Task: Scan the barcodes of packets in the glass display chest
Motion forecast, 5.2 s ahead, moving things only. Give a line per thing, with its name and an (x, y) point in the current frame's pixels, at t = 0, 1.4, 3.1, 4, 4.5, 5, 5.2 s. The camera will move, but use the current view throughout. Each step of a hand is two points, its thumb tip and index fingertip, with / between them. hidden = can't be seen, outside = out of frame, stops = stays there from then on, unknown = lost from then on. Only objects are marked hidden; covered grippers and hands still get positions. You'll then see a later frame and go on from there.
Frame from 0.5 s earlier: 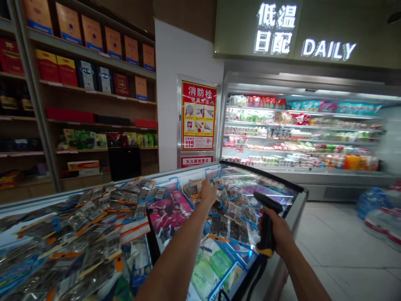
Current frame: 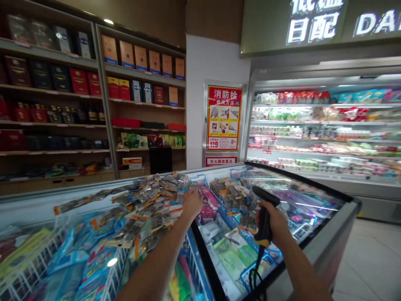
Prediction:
black and yellow barcode scanner: (264, 214) (241, 215) (281, 215) (264, 210) (243, 215) (243, 214) (237, 213)
clear snack packet with orange trim: hidden (193, 208) (229, 176) hidden hidden hidden hidden
clear snack packet with orange trim: hidden hidden hidden hidden (174, 232) (190, 225) (197, 200)
left hand: (200, 196)/(199, 189) (193, 211)/(194, 204) (228, 178)/(224, 173) (216, 189)/(214, 181) (175, 225)/(179, 218) (188, 226)/(187, 223) (194, 200)/(196, 196)
right hand: (260, 200)/(260, 206) (236, 202)/(235, 208) (277, 201)/(275, 206) (260, 199)/(260, 204) (239, 202)/(239, 206) (239, 200)/(239, 205) (233, 200)/(232, 205)

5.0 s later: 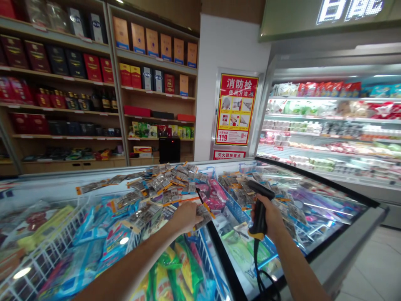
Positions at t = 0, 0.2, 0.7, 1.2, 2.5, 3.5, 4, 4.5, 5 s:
black and yellow barcode scanner: (259, 209) (253, 208) (245, 215) (251, 213) (245, 217) (243, 220) (271, 213) (306, 217) (298, 215)
clear snack packet with orange trim: (202, 216) (209, 192) (214, 176) (219, 200) (210, 177) (210, 174) (219, 177) hidden hidden
left hand: (200, 216)/(199, 213) (206, 191)/(207, 188) (212, 178)/(210, 173) (217, 190)/(222, 189) (210, 175)/(208, 172) (212, 172)/(210, 170) (218, 175)/(218, 172) unknown
right hand: (255, 195)/(255, 200) (249, 194)/(247, 199) (238, 199)/(238, 210) (247, 198)/(243, 204) (238, 202)/(240, 216) (236, 206)/(236, 216) (266, 198)/(263, 204) (302, 201)/(299, 208) (293, 199)/(291, 205)

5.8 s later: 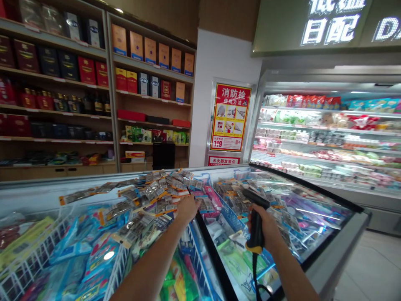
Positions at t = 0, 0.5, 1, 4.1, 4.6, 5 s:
black and yellow barcode scanner: (256, 219) (250, 220) (243, 223) (250, 214) (250, 215) (247, 220)
clear snack packet with orange trim: (203, 203) (213, 203) (205, 187) hidden hidden hidden
clear snack packet with orange trim: hidden hidden hidden hidden (195, 209) (201, 194)
left hand: (199, 201)/(198, 199) (214, 204)/(210, 194) (207, 186)/(204, 186) (198, 204)/(201, 199) (195, 208)/(195, 203) (206, 197)/(204, 192)
right hand: (251, 204)/(250, 209) (245, 206)/(244, 211) (237, 207)/(235, 214) (246, 200)/(246, 206) (247, 202)/(246, 207) (243, 205)/(240, 209)

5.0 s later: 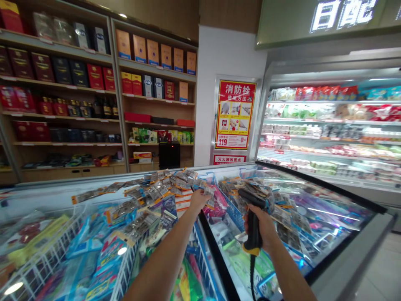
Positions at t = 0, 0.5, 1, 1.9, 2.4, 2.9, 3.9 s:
black and yellow barcode scanner: (253, 220) (244, 226) (243, 229) (285, 216) (318, 225) (325, 228) (265, 218)
clear snack packet with orange trim: (206, 193) (207, 181) (206, 181) (225, 183) (240, 183) hidden hidden
left hand: (211, 196)/(208, 191) (207, 182)/(206, 181) (207, 182)/(206, 180) (226, 184)/(226, 180) (245, 188)/(242, 183) (264, 191)/(259, 184) (168, 187)/(160, 183)
right hand: (248, 204)/(245, 209) (237, 208)/(236, 217) (235, 212)/(235, 222) (280, 201)/(280, 207) (313, 209)/(311, 213) (319, 210)/(316, 215) (260, 203)/(260, 207)

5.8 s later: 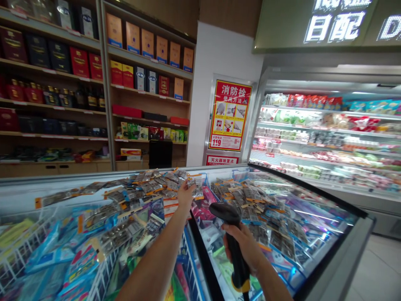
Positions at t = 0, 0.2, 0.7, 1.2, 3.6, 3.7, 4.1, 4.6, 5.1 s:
black and yellow barcode scanner: (233, 244) (235, 243) (256, 235) (313, 242) (235, 238) (236, 238) (239, 239) (286, 233) (324, 248)
clear snack packet with orange trim: (195, 187) (195, 186) (202, 186) (244, 187) hidden hidden hidden hidden hidden
clear snack packet with orange trim: hidden hidden hidden hidden (201, 186) (202, 187) (202, 187) (226, 184) (248, 181)
left hand: (195, 184)/(192, 177) (195, 184)/(192, 177) (201, 184)/(199, 177) (249, 193)/(244, 179) (206, 185)/(205, 185) stops
right hand: (224, 224)/(225, 236) (225, 225)/(227, 239) (249, 216)/(246, 225) (307, 221)/(306, 229) (231, 218)/(230, 228) (231, 218)/(229, 228) (230, 220)/(229, 231) (279, 214)/(278, 222) (316, 225)/(315, 232)

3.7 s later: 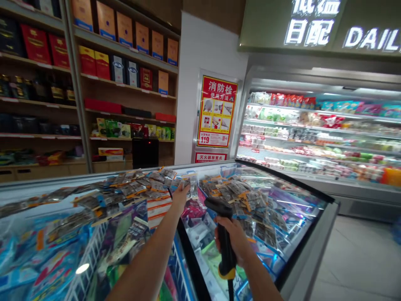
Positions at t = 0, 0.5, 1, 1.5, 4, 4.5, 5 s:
black and yellow barcode scanner: (224, 237) (226, 238) (270, 226) (303, 236) (264, 234) (238, 225) (228, 237)
clear snack packet with orange trim: (189, 187) (190, 187) (214, 182) (235, 178) hidden hidden hidden
clear snack packet with orange trim: hidden hidden hidden hidden hidden (182, 183) (193, 186)
right hand: (218, 217)/(217, 227) (217, 219)/(216, 230) (263, 209)/(263, 216) (296, 216)/(295, 222) (258, 213)/(259, 227) (233, 207)/(229, 217) (222, 217)/(220, 226)

